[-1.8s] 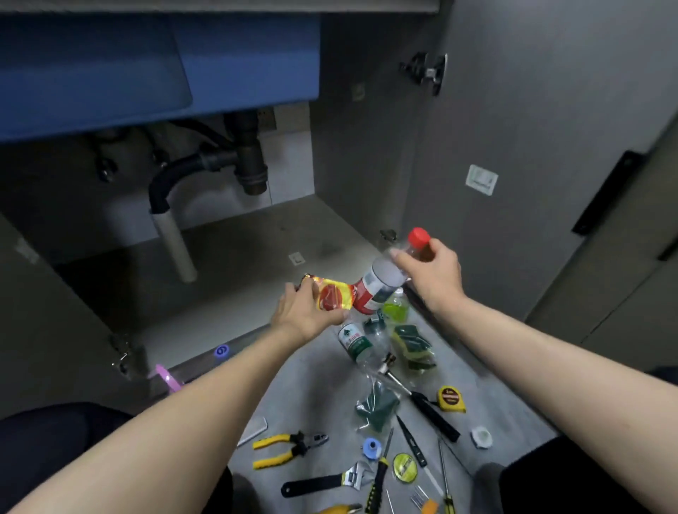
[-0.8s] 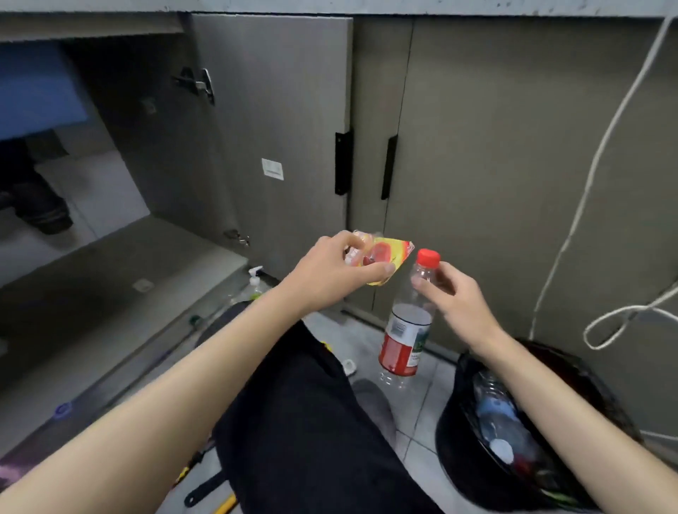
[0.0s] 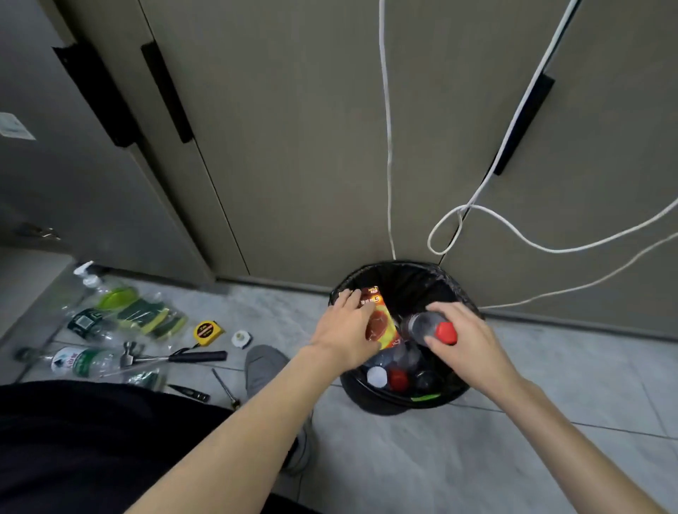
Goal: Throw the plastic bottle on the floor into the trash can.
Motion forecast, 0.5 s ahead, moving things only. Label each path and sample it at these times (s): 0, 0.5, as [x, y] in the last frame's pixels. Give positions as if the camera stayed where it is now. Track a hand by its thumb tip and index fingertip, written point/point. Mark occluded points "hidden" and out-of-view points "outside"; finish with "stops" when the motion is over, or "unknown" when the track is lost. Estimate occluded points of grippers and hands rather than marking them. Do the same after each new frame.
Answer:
clear plastic bottle with red cap and red label: [426, 329] [422, 355]
yellow and red snack wrapper: [378, 319] [361, 314]
left hand: [382, 342]/[373, 303] [357, 310]/[358, 301]
right hand: [428, 342]/[426, 310] [408, 311]/[400, 310]

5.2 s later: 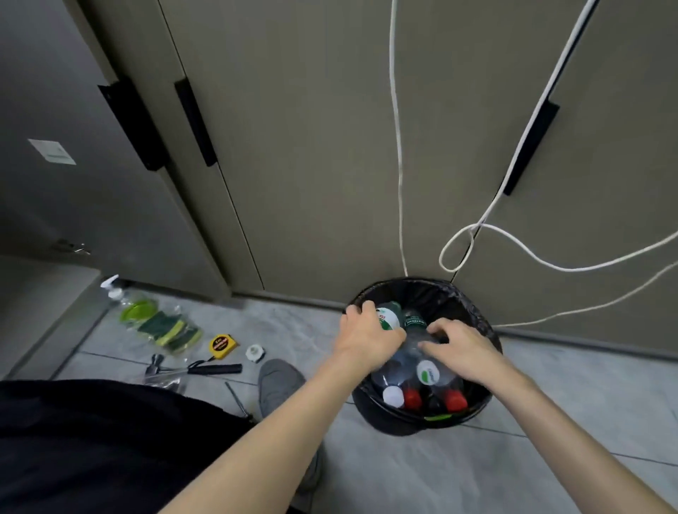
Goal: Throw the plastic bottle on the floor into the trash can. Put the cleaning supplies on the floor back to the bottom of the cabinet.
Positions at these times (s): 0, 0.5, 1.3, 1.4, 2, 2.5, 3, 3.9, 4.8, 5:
clear bottle with green cap and white-green label: [389, 334] [358, 345] hidden hidden hidden hidden hidden hidden hidden hidden
clear bottle with dark green label and white cap: [421, 344] [399, 362] hidden hidden hidden hidden hidden hidden hidden hidden
green soap bottle with white pump: [131, 306] [131, 306] [131, 306] [131, 306] [119, 311] [67, 371] [79, 349] [92, 325] stops
blue-capped bottle of green liquid: outside outside outside outside outside outside [21, 379] [53, 347] stops
left hand: [400, 329]/[374, 310] [217, 279]/[204, 293] outside outside outside outside [3, 361]/outside [33, 319]/[21, 335] outside outside
right hand: [416, 343]/[426, 328] [282, 281]/[279, 284] [35, 343]/[52, 335] [72, 327]/[86, 319] [100, 299]/[102, 292] [54, 334]/[26, 321] [59, 332]/[48, 326] [61, 302]/[61, 297] outside outside

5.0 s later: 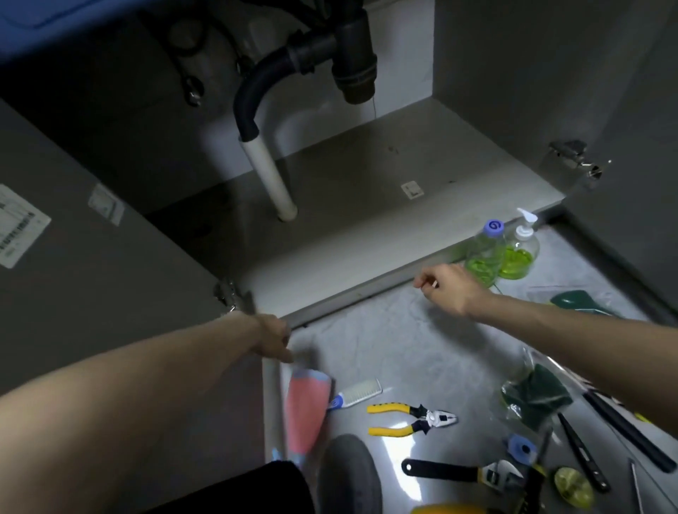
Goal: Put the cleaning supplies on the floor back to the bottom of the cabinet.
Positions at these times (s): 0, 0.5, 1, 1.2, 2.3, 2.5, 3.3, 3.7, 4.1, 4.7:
pink spray bottle: [305, 411] [292, 498] [341, 332] [366, 289] [583, 224] [572, 230] [557, 235] stops
thick bag of green and yellow sponges: [578, 304] [578, 304] [578, 304] [578, 304] [578, 304] [578, 304] [578, 304] [576, 317] [545, 310] [420, 300]
thin bag with a green sponge: [535, 394] [535, 394] [535, 394] [535, 394] [535, 394] [535, 394] [535, 394] [543, 394] [463, 365] [399, 345]
left hand: [297, 350]/[279, 346] [331, 450]/[304, 421] [337, 289]/[322, 303] [358, 274]/[337, 275] [516, 223]/[510, 199] [508, 236]/[498, 217] [530, 217]/[530, 200] [548, 395]/[527, 352] [463, 362]/[453, 337] [393, 341]/[384, 339]
right hand: [429, 287]/[417, 288] [385, 364]/[375, 362] [403, 343]/[408, 358] [427, 300]/[420, 326] [608, 200]/[618, 192] [586, 213]/[601, 207] [584, 271]/[596, 258] [560, 322]/[603, 318] [544, 321]/[565, 295] [430, 295]/[426, 294]

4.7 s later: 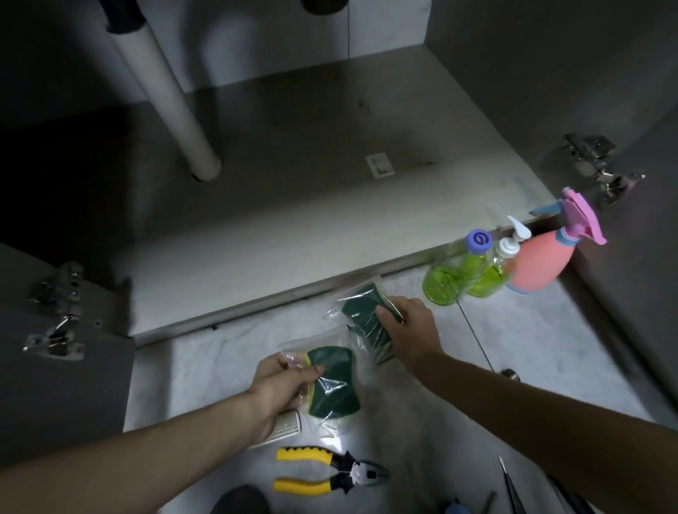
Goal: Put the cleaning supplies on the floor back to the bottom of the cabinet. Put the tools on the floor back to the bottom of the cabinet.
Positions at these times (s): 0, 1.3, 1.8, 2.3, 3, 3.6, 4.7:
thick bag of green and yellow sponges: [368, 316] [399, 336] stops
thin bag with a green sponge: [331, 382] [399, 307] stops
claw hammer with black handle: [551, 466] [551, 466] [551, 466] [542, 454] [478, 482] [374, 443] [477, 464]
yellow-handled pliers: [332, 471] [332, 471] [332, 471] [335, 468] [319, 418] [251, 358] [339, 451]
blue and white scrub brush: [278, 428] [278, 428] [278, 428] [278, 428] [278, 428] [278, 428] [267, 413]
left hand: [324, 372]/[313, 366] [387, 299]/[372, 303] [366, 287]/[338, 293] [347, 462]/[344, 430] [336, 451]/[312, 418] [262, 361]/[237, 368] [285, 428]/[279, 400]
right hand: [381, 310]/[377, 307] [488, 349]/[481, 351] [529, 410]/[541, 415] [520, 438]/[536, 438] [451, 474]/[457, 466] [358, 438]/[361, 425] [452, 448]/[459, 437]

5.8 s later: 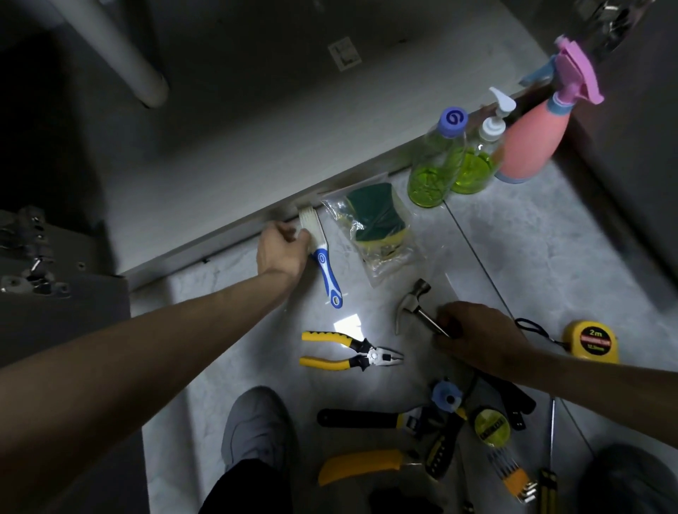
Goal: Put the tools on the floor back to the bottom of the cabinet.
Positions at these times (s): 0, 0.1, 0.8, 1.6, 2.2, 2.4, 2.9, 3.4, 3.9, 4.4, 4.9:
claw hammer with black handle: [466, 350] [472, 352] [283, 337] [211, 349] [206, 342] stops
yellow-handled pliers: [352, 353] [352, 353] [352, 353] [308, 334] [288, 312] [281, 316] [243, 337] [232, 342] stops
adjustable wrench with black handle: [378, 420] [378, 420] [378, 420] [378, 420] [378, 420] [378, 420] [378, 420] [378, 420] [361, 413] [298, 320] [275, 329]
left hand: [304, 230]/[294, 232] [305, 251]/[303, 249] [269, 311]/[297, 316] [211, 327]/[216, 337] [208, 318]/[208, 327] [208, 334]/[209, 334] [213, 332]/[207, 334] [212, 339]/[208, 329] [279, 303]/[289, 299] [309, 435]/[310, 435] [370, 501]/[365, 460]
right hand: [435, 337]/[444, 330] [435, 335]/[449, 333] [267, 322]/[265, 317] [263, 361]/[273, 322] [278, 327]/[292, 333] [270, 318]/[283, 307] [240, 343]/[246, 332] [261, 342]/[274, 338] [351, 410]/[359, 394] [315, 328]/[317, 316] [285, 357]/[290, 370]

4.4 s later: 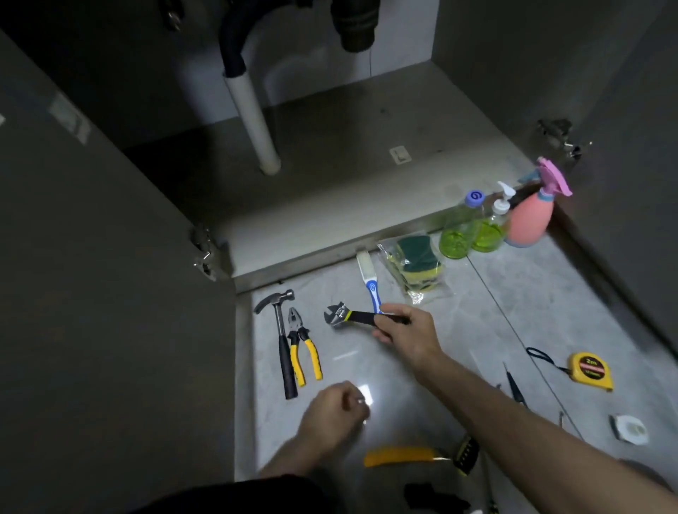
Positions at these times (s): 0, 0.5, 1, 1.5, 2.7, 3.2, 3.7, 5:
claw hammer with black handle: [283, 342] [283, 342] [283, 342] [283, 346] [292, 380] stops
adjustable wrench with black handle: [364, 317] [335, 336] [324, 335] [320, 347] [321, 373] stops
yellow utility knife: [405, 456] [405, 456] [405, 456] [405, 456] [423, 467] [357, 389] [351, 394] [354, 395]
screwdriver with black and yellow grip: [469, 449] [469, 449] [469, 449] [469, 449] [477, 427] [475, 407] [375, 378] [376, 387]
left hand: [366, 406]/[366, 408] [408, 482]/[401, 456] [318, 388]/[319, 381] [299, 364]/[286, 353] [428, 477]/[420, 457] [367, 389]/[352, 368] [356, 375]/[342, 362] outside/[421, 503]
right hand: [377, 322]/[378, 315] [341, 358]/[345, 368] [322, 352]/[331, 348] [314, 366]/[323, 361] [458, 439]/[480, 449] [453, 421]/[463, 420] [376, 397]/[382, 399] [495, 460]/[496, 464]

